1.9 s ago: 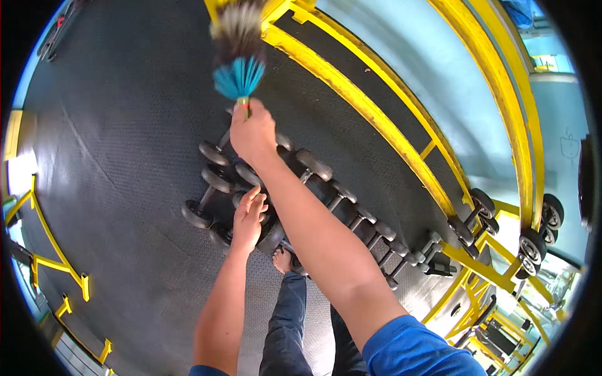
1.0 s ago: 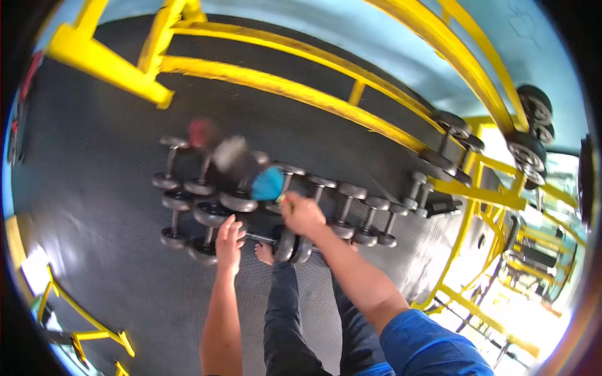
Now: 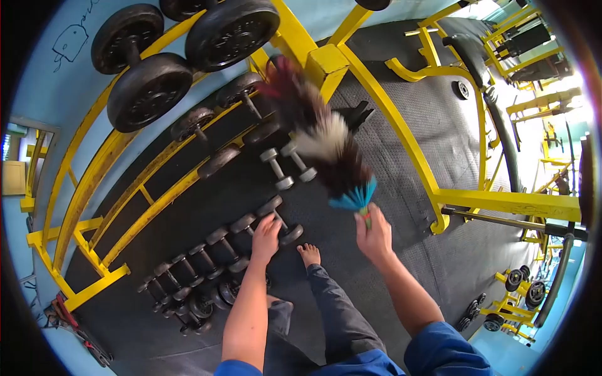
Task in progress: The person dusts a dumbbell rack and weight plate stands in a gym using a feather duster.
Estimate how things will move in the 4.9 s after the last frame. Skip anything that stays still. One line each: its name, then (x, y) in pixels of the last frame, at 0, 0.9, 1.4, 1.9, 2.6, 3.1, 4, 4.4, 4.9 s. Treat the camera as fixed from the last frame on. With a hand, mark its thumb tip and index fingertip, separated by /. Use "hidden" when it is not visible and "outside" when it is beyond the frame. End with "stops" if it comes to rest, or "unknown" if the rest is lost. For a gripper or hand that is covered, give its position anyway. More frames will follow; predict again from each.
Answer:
feather duster with turquoise base: (325, 141) (328, 140) (357, 147) (340, 135) (341, 127) (362, 80) (374, 71) (386, 165) (427, 220)
left hand: (279, 223)/(275, 215) (295, 185)/(288, 178) (317, 155)/(308, 151) (328, 109)/(301, 106) (330, 116)/(310, 109) (330, 114)/(298, 100) (362, 86)/(324, 57) (367, 174)/(340, 150) (428, 247)/(416, 223)
right hand: (358, 218)/(366, 209) (362, 178)/(366, 176) (386, 185)/(389, 181) (360, 168)/(363, 167) (368, 142)/(367, 142) (417, 121)/(418, 120) (429, 129)/(430, 119) (424, 214)/(427, 214) (426, 306)/(432, 289)

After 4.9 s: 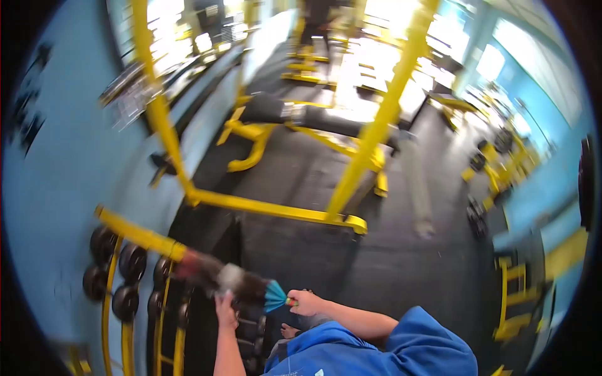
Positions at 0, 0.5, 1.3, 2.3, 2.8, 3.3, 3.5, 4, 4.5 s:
feather duster with turquoise base: (233, 279) (375, 282) (489, 245) (508, 186) (514, 152) (522, 144) (521, 138) (516, 135) (515, 134)
left hand: (227, 292)/(225, 285) (348, 288)/(344, 287) (485, 233)/(481, 225) (504, 176)/(501, 173) (501, 149)/(499, 148) (510, 132)/(510, 131) (514, 128)/(514, 127) stops
right hand: (291, 309)/(289, 299) (396, 321)/(395, 316) (494, 277)/(493, 278) (511, 200)/(511, 204) (516, 162)/(516, 165) (523, 151)/(523, 154) (523, 145)/(524, 148) (521, 141)/(522, 142) (519, 136)/(520, 137)

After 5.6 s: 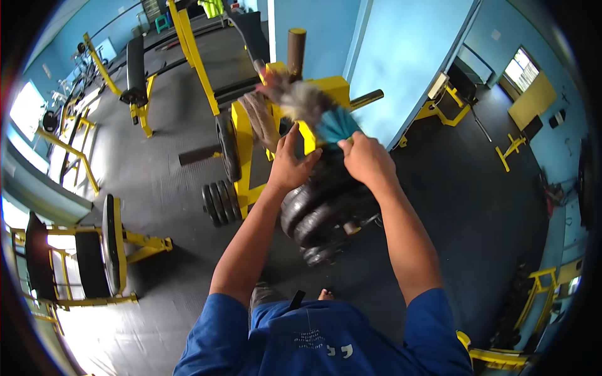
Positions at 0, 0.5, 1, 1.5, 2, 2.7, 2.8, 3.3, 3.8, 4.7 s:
feather duster with turquoise base: (307, 102) (265, 74) (234, 167) (226, 181) (194, 162) (228, 192) (233, 208) (226, 187) (237, 178) (226, 150)
left hand: (316, 154)/(292, 127) (238, 130)/(231, 107) (220, 169)/(221, 154) (201, 185)/(203, 159) (181, 160)/(186, 141) (190, 148)/(196, 134) (190, 153)/(197, 139) (195, 161)/(205, 146) (217, 148)/(221, 130) (204, 134)/(213, 128)
right hand: (345, 141)/(357, 145) (279, 113)/(292, 122) (244, 228)/(251, 235) (225, 244)/(232, 249) (199, 207)/(206, 213) (219, 235)/(221, 239) (224, 254)/(226, 258) (234, 232)/(239, 237) (238, 235)/(245, 239) (214, 197)/(218, 204)

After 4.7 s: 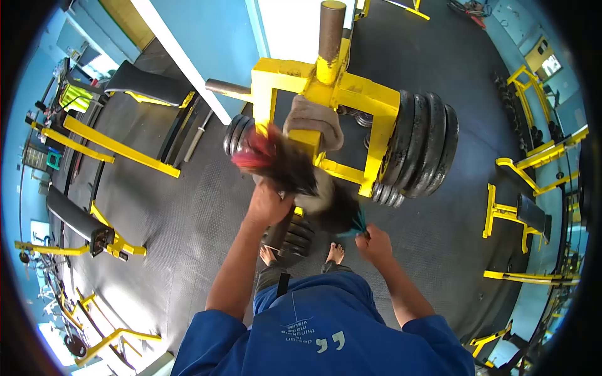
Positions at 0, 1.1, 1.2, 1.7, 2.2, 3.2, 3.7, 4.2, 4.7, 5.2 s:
feather duster with turquoise base: (310, 188) (265, 239) (268, 241) (260, 230) (273, 164) (236, 113) (221, 107) (244, 123) (240, 155) (241, 147)
left hand: (291, 196)/(291, 181) (248, 236)/(252, 222) (242, 242)/(248, 226) (212, 228)/(220, 207) (190, 160)/(201, 144) (205, 97)/(213, 81) (199, 79)/(205, 69) (190, 91)/(196, 79) (191, 102)/(198, 94) (197, 115)/(207, 104)
right hand: (359, 235)/(366, 235) (274, 303)/(280, 306) (270, 301)/(274, 305) (249, 284)/(252, 286) (223, 194)/(225, 202) (205, 153)/(210, 163) (203, 151)/(209, 159) (219, 170)/(224, 175) (222, 191)/(227, 197) (225, 176)/(230, 186)

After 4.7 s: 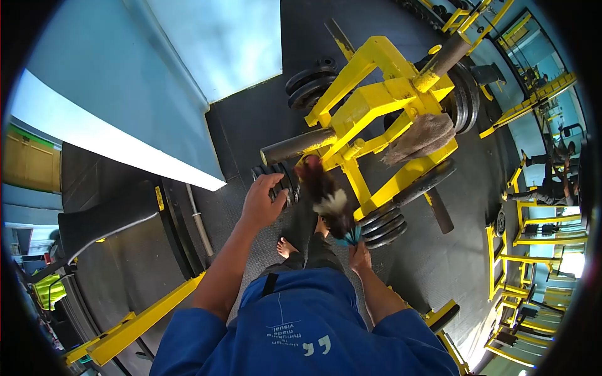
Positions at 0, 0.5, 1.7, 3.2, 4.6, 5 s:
feather duster with turquoise base: (329, 201) (321, 194) (382, 157) (259, 184) (267, 217) (293, 185)
left hand: (285, 193)/(281, 177) (296, 202)/(292, 181) (315, 174)/(314, 154) (246, 203)/(240, 201) (247, 207)/(246, 207) (262, 199)/(260, 194)
right hand: (352, 243)/(358, 242) (338, 230)/(345, 233) (380, 213)/(377, 221) (278, 217)/(288, 218) (281, 244)/(289, 248) (298, 225)/(304, 229)

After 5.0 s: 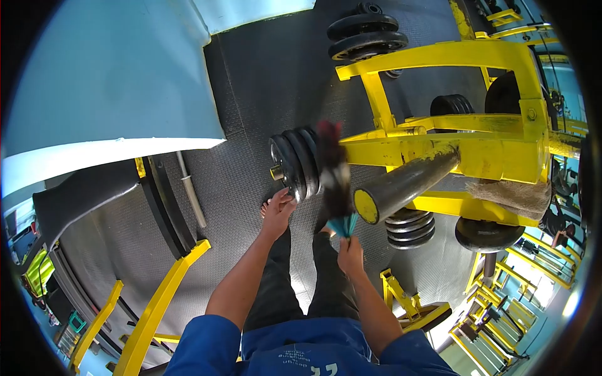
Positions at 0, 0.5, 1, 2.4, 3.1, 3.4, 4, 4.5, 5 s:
feather duster with turquoise base: (336, 179) (373, 196) (372, 184) (401, 236) (458, 235) (478, 244) (431, 271) (456, 243) (472, 243)
brown towel: (511, 197) (511, 197) (511, 197) (511, 197) (495, 143) (491, 141) (444, 167) (419, 180) (419, 180)
left hand: (293, 201)/(287, 188) (349, 214)/(339, 195) (377, 222)/(363, 208) (379, 226)/(371, 211) (412, 240)/(405, 219) (445, 238)/(448, 208) (506, 256)/(517, 246) (428, 252)/(430, 235) (464, 246)/(453, 241)
right hand: (339, 241)/(344, 243) (378, 253)/(380, 254) (378, 223)/(378, 223) (382, 274)/(376, 279) (417, 293)/(412, 295) (433, 296)/(426, 296) (400, 302)/(391, 303) (432, 284)/(424, 283) (469, 269)/(465, 267)

